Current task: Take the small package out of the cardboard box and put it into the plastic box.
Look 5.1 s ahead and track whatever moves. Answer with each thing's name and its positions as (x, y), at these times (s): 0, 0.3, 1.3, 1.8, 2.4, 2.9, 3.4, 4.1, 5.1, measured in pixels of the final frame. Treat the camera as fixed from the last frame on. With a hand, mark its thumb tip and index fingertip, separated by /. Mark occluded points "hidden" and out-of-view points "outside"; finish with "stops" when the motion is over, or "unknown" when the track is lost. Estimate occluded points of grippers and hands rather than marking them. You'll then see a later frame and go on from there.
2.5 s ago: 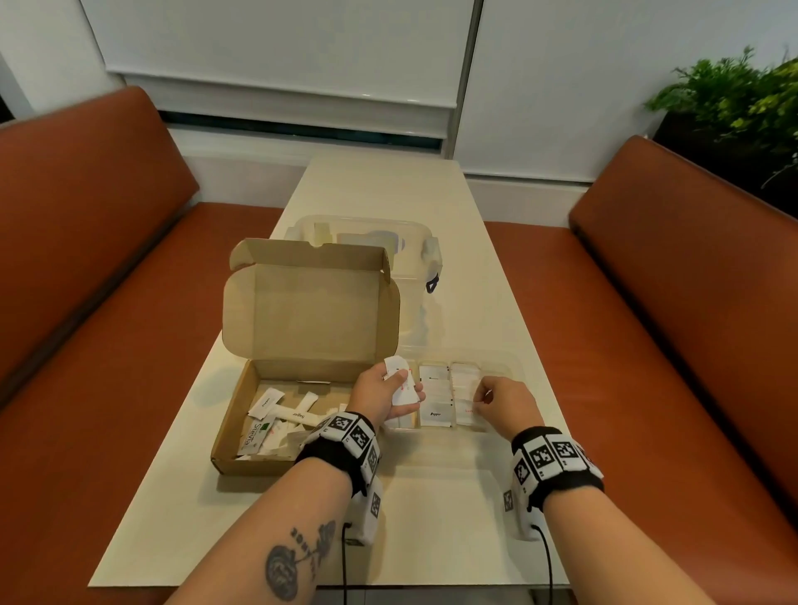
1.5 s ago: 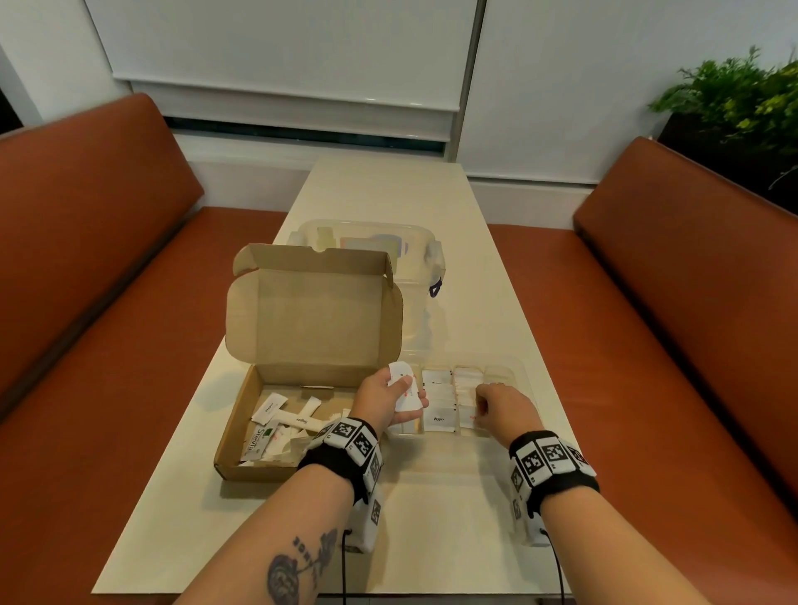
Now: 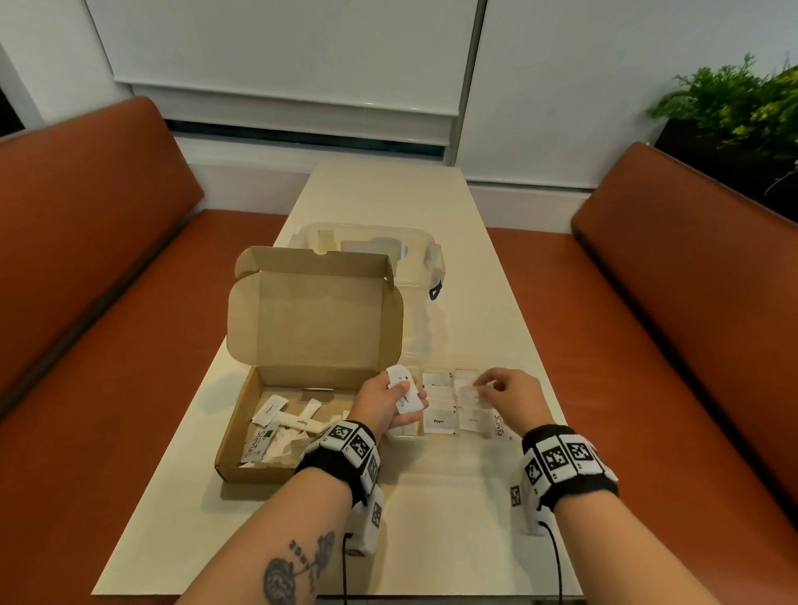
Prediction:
small stack of white sachets: (404, 389) (403, 389) (407, 390) (403, 376) (394, 381) (395, 382) (396, 385) (413, 384) (440, 399)
white sachet with red print: (470, 397) (469, 414) (469, 415) hidden hidden hidden hidden hidden hidden
white sachet with black print: hidden hidden hidden (423, 393) (442, 413) (435, 410) (433, 415) (437, 423) (437, 423)
left hand: (406, 383)/(415, 380) (405, 383)/(415, 380) (410, 385)/(418, 382) (419, 379)/(418, 375) (392, 378)/(405, 371) (392, 382)/(405, 368) (397, 384)/(403, 367) (418, 391)/(413, 374) (433, 400)/(428, 399)
right hand: (482, 390)/(475, 389) (479, 418)/(479, 417) (489, 416)/(484, 417) (414, 393)/(436, 384) (452, 408)/(452, 407) (447, 400)/(442, 405) (441, 419)/(439, 417) (422, 380)/(424, 377) (450, 405)/(454, 405)

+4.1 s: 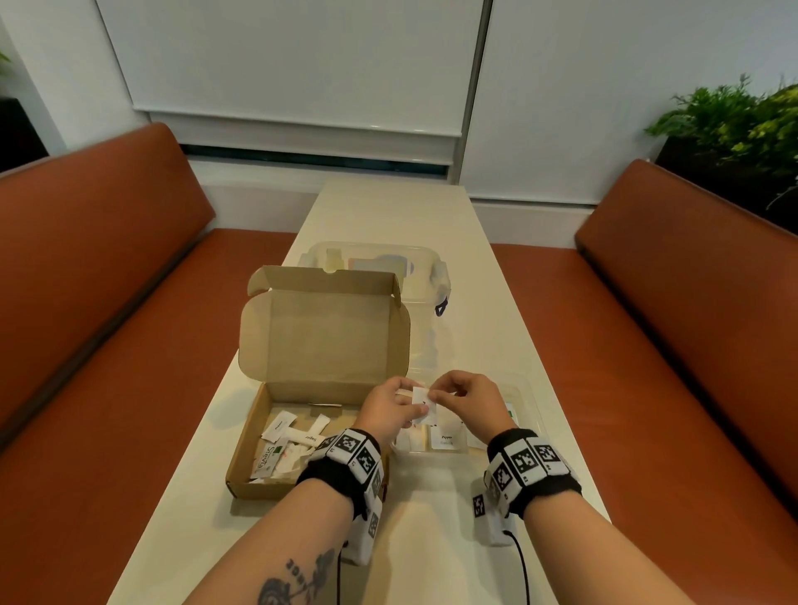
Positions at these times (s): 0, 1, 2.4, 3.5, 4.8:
small stack of white sachets: (420, 399) (448, 415) (446, 416) hidden hidden
left hand: (425, 406)/(420, 390) (441, 416)/(435, 415) (443, 424)/(438, 411) (358, 461)/(355, 430) (324, 387)/(325, 378)
right hand: (430, 395)/(431, 392) (458, 421)/(461, 420) (444, 430)/(451, 414) (353, 438)/(349, 431) (343, 395)/(336, 390)

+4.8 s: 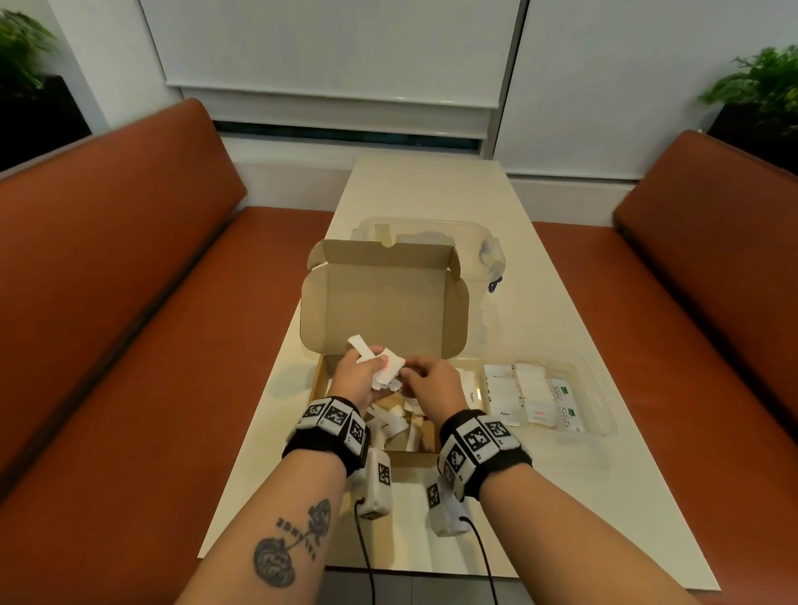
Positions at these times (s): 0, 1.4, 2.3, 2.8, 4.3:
bunch of white sachets and stick packets: (380, 364) (384, 366) (444, 362) (456, 356) (429, 358)
long white stick packet: hidden (460, 374) (479, 378) (478, 380) (493, 370)
left hand: (384, 360)/(384, 351) (392, 354)/(387, 352) (470, 360)/(455, 353) (480, 357)/(470, 346) (448, 353)/(440, 348)
right hand: (405, 368)/(396, 363) (467, 374)/(467, 366) (476, 364)/(472, 362) (479, 363)/(478, 368) (493, 374)/(500, 364)

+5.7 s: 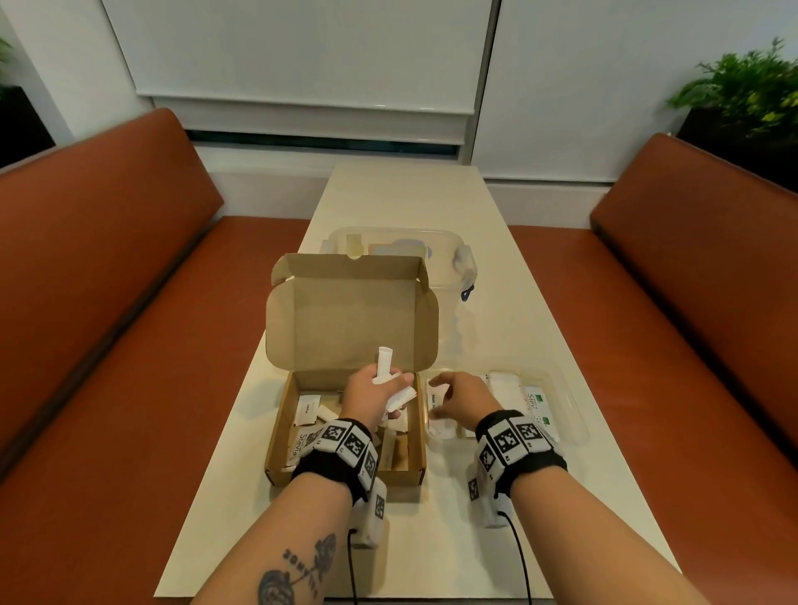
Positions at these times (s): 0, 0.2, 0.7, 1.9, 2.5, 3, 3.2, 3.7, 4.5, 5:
bunch of white sachets and stick packets: (391, 383) (395, 379) (404, 385) (436, 392) (438, 394) (439, 396) (441, 395) (428, 392) stops
white sachet with red print: hidden hidden (417, 394) (519, 402) (513, 418) (512, 423) (511, 425) hidden hidden hidden
white sachet with red print: hidden hidden hidden hidden hidden hidden hidden (453, 396) (455, 398) (488, 389)
left hand: (410, 377)/(400, 374) (416, 373)/(405, 372) (412, 373)/(417, 370) (448, 397)/(444, 380) (450, 401)/(446, 385) (451, 401)/(447, 385) (456, 405)/(450, 385) (441, 377)/(441, 377) (448, 389)/(448, 383) (444, 390)/(438, 378)
right hand: (430, 413)/(430, 384) (420, 375)/(426, 387) (422, 393)/(434, 388) (530, 405)/(535, 397) (524, 420)/(525, 419) (527, 425)/(530, 421) (514, 415)/(526, 412) (460, 390)/(469, 388) (460, 393)/(469, 392) (496, 386)/(498, 374)

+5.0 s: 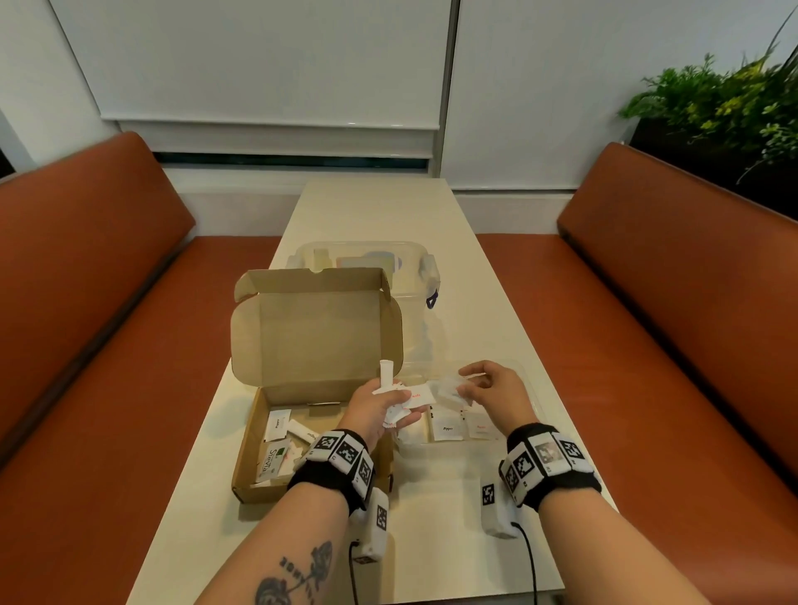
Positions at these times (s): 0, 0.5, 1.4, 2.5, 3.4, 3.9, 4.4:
white sachet with red print: (453, 392) (477, 417) hidden hidden hidden hidden hidden
white sachet with red print: hidden hidden (425, 410) (477, 421) hidden hidden hidden
white sachet with red print: hidden hidden hidden hidden hidden (403, 401) (419, 394)
left hand: (410, 396)/(404, 384) (410, 408)/(405, 395) (417, 409)/(409, 393) (412, 405)/(404, 395) (415, 389)/(410, 395) (390, 372)/(405, 383) (412, 385)/(411, 384)
right hand: (460, 388)/(461, 376) (483, 425)/(483, 424) (457, 390)/(469, 396) (483, 426)/(486, 425) (435, 394)/(450, 398) (397, 418)/(404, 388) (417, 402)/(429, 411)

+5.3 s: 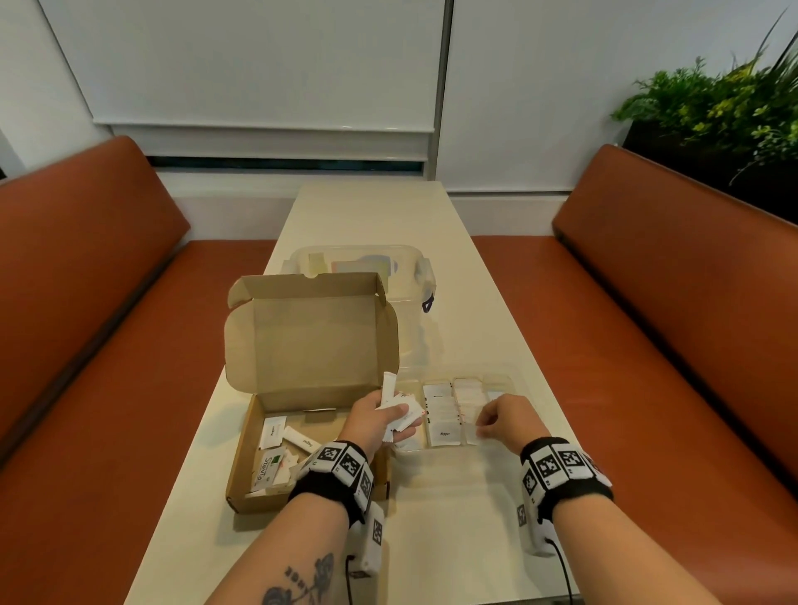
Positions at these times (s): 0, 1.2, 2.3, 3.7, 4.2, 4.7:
white sachet with red print: hidden hidden (418, 414) (474, 428) (474, 430) hidden
left hand: (406, 407)/(406, 396) (421, 404)/(410, 388) (405, 409)/(408, 395) (409, 415)/(406, 396) (410, 416)/(405, 395) (429, 407)/(424, 390)
right hand: (479, 433)/(478, 431) (419, 405)/(427, 400) (420, 421)/(418, 398) (483, 440)/(491, 425) (483, 434)/(485, 429) (428, 397)/(426, 381)

